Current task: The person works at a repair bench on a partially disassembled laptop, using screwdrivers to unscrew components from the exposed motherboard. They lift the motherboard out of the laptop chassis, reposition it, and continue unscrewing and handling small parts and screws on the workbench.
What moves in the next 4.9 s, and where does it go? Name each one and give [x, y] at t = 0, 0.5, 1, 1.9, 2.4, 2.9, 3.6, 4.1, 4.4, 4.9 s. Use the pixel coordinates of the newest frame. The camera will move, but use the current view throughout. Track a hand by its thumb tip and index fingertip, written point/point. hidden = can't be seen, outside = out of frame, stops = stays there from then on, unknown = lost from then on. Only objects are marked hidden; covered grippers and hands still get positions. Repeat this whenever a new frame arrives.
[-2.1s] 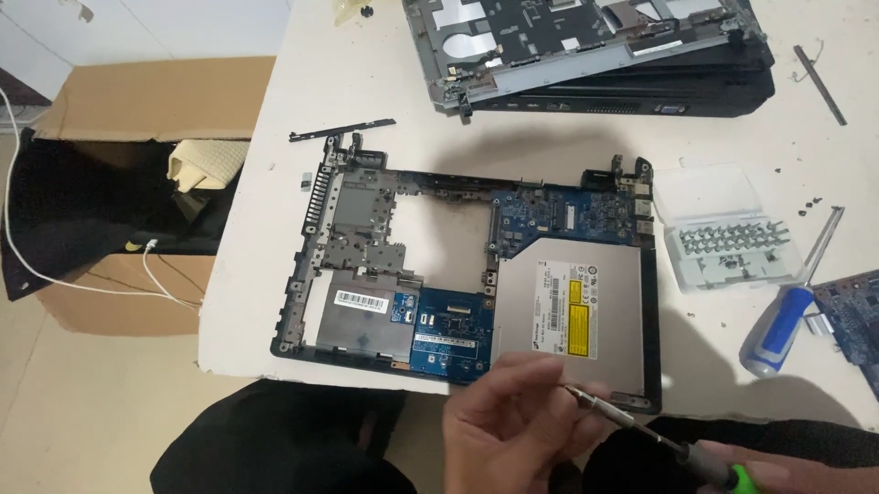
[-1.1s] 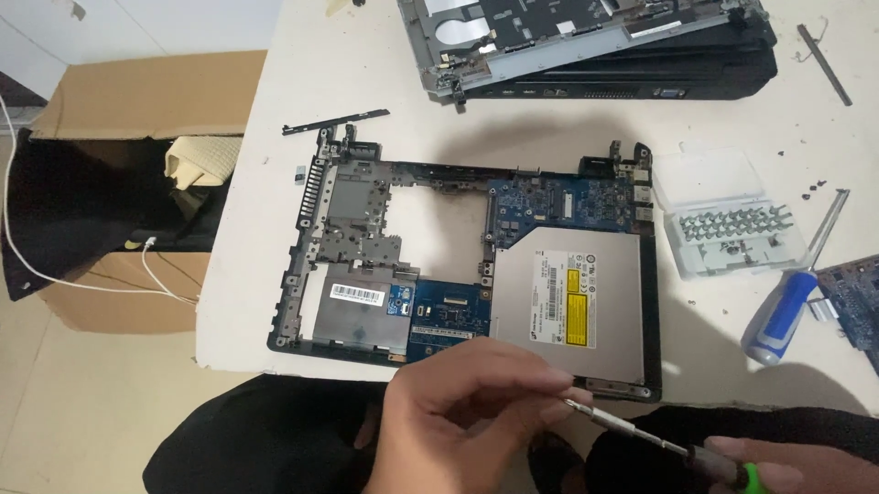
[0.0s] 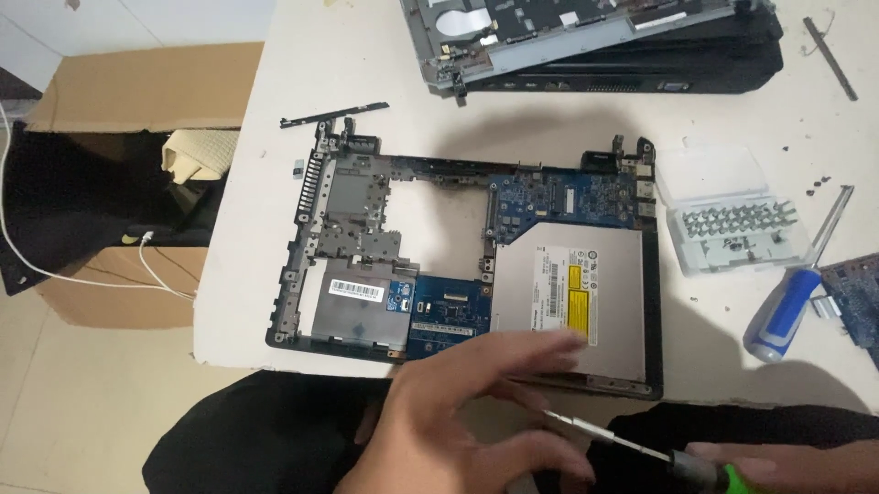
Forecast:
green-handled screwdriver: hidden [756, 238] [582, 148] [579, 164] [554, 201] [541, 194] [536, 205] [535, 203] [520, 212] [536, 215]
left hand: [571, 442]/[574, 346] [510, 297]/[465, 203] [513, 293]/[479, 194] [514, 293]/[485, 188] [513, 293]/[484, 190] [513, 293]/[485, 198] [511, 290]/[497, 243] stops

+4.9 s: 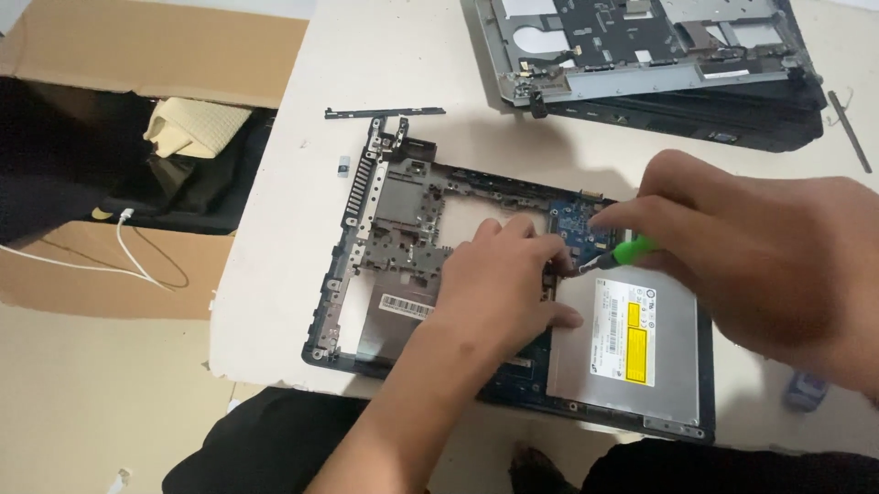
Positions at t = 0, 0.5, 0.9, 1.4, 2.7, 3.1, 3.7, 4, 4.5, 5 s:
green-handled screwdriver: [625, 254] [623, 242] [646, 227] [648, 225] hidden hidden hidden hidden hidden [615, 251]
left hand: [582, 325]/[566, 272] [581, 324]/[565, 270] [631, 268]/[609, 251] [633, 260]/[621, 239] [620, 271]/[642, 266] [620, 275]/[653, 262] [617, 279]/[615, 273] [627, 276]/[621, 264] [617, 289]/[622, 264] [611, 275]/[632, 270]
right hand: [671, 262]/[615, 213] [664, 259]/[626, 225] [614, 226]/[635, 206] [645, 256]/[636, 204] [656, 243]/[654, 222] [654, 271]/[628, 249] [668, 277]/[638, 261] [632, 242]/[641, 231] [632, 267]/[585, 236] [684, 269]/[618, 224]

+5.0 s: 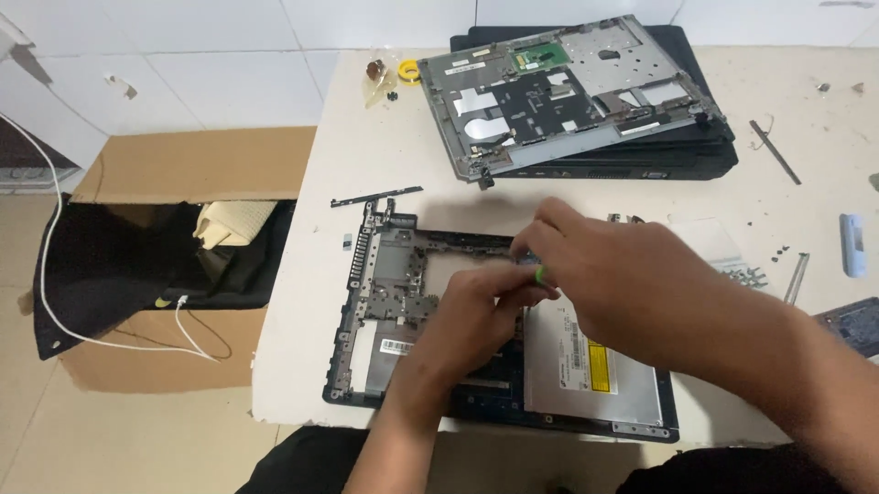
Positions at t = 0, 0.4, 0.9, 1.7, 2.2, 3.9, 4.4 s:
green-handled screwdriver: [540, 276] hidden hidden hidden [756, 244] hidden [660, 260]
blue motherboard with ribbon cables: [852, 329] [852, 329] [852, 329] [852, 329] [852, 329] hidden [509, 252]
left hand: [542, 294]/[556, 289] [541, 299]/[548, 283] [532, 304]/[560, 290] [537, 305]/[551, 293] [557, 328]/[550, 281] [508, 249]/[503, 221] [482, 226]/[472, 192]
right hand: [591, 283]/[537, 256] [552, 280]/[535, 262] [564, 296]/[526, 236] [560, 306]/[544, 289] [698, 251]/[730, 218] unknown

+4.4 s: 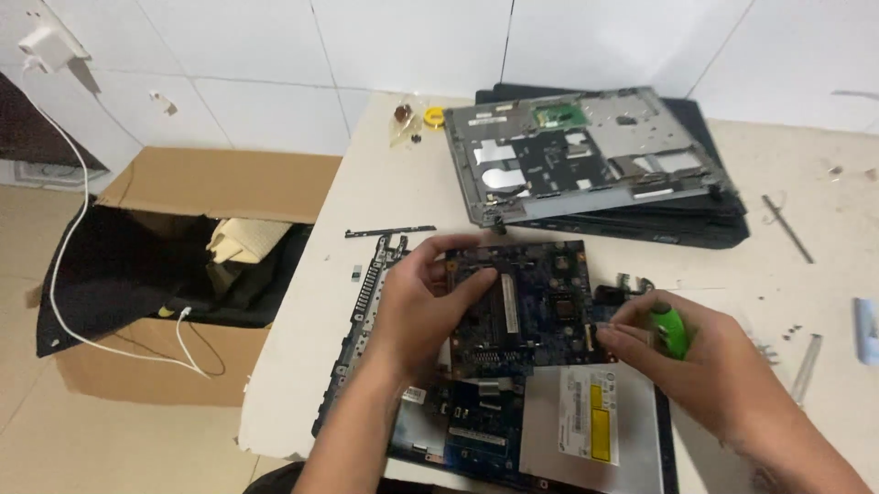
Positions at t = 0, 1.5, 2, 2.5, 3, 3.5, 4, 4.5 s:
green-handled screwdriver: [669, 331] [658, 348] [659, 350] [660, 353] [656, 352] [655, 355] [652, 355] [645, 358]
blue motherboard with ribbon cables: [519, 307] [457, 334] [471, 329] [474, 337] stops
left hand: [494, 277]/[487, 243] [441, 348]/[409, 297] [468, 349]/[435, 261] [461, 343]/[427, 268] [467, 338]/[436, 266] [476, 346]/[437, 278] [472, 347]/[433, 285] [472, 352]/[438, 287]
right hand: [604, 332]/[615, 352] [606, 343]/[595, 345] [611, 349]/[599, 350] [610, 351]/[599, 354] [606, 357]/[596, 356] [606, 358]/[596, 359] [598, 356]/[591, 371] [590, 360]/[581, 367]

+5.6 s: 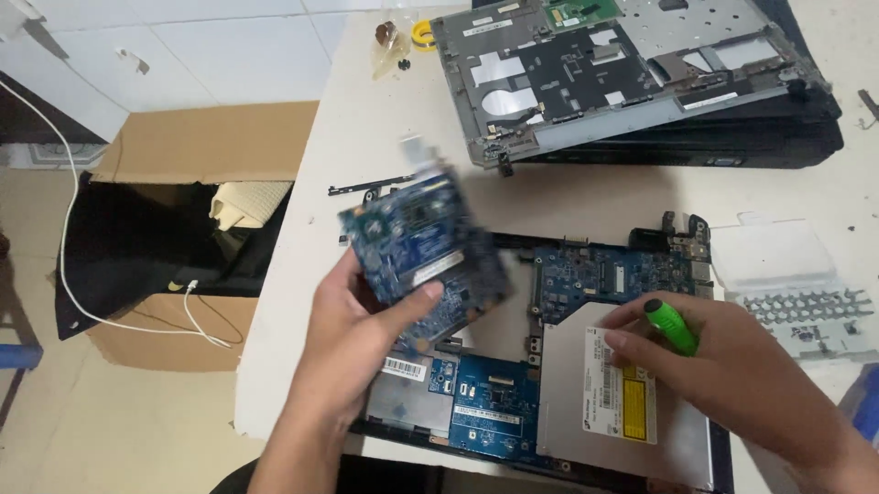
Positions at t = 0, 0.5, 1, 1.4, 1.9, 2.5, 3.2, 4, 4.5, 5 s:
green-handled screwdriver: [674, 331] [605, 336] [577, 316] [577, 291] [578, 267] [592, 274] [603, 272] [594, 269] [645, 255] [657, 269]
blue motherboard with ribbon cables: [426, 259] [467, 287] [482, 291] [484, 293] [486, 297] [487, 299] [488, 296] [487, 291] [526, 277] [520, 283]
left hand: [444, 288]/[423, 248] [473, 319]/[454, 281] [460, 298]/[395, 339] [463, 310]/[417, 308] [468, 311]/[415, 321] [461, 312]/[415, 299] [427, 305]/[423, 284] [435, 301]/[421, 263] [489, 328]/[474, 316] [516, 353]/[477, 257]
right hand: [605, 331]/[597, 334] [550, 335]/[562, 282] [536, 333]/[544, 252] [529, 338]/[555, 232] [533, 338]/[545, 243] [556, 336]/[545, 243] [549, 327]/[555, 248] [545, 315]/[556, 242] [566, 263]/[577, 282] [586, 263]/[628, 287]

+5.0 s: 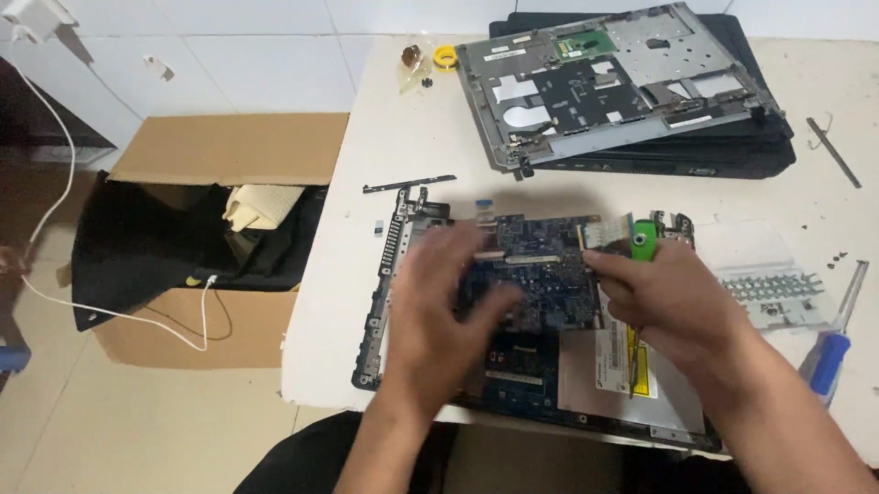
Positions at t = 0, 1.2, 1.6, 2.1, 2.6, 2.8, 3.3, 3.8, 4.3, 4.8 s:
green-handled screwdriver: [641, 258] [611, 258] [602, 253] [597, 259] [596, 254] [634, 242] [615, 331] [614, 328] stops
blue motherboard with ribbon cables: [529, 272] [512, 285] [505, 277] [507, 279] [507, 276] [515, 257] [513, 267] [502, 273] stops
left hand: [533, 320]/[505, 241] [468, 286]/[449, 248] [465, 277]/[449, 245] [472, 282]/[450, 248] [469, 279]/[455, 246] [468, 259]/[461, 232] [448, 254]/[475, 248] [461, 278]/[455, 231] [455, 281]/[455, 232] [476, 275]/[451, 232]
right hand: [584, 254]/[619, 273] [561, 291]/[571, 248] [557, 284]/[567, 246] [548, 288]/[568, 238] [547, 286]/[568, 234] [578, 269]/[586, 230] [587, 308]/[574, 304] [613, 332]/[557, 302] [592, 333]/[554, 312] [597, 332]/[556, 309]

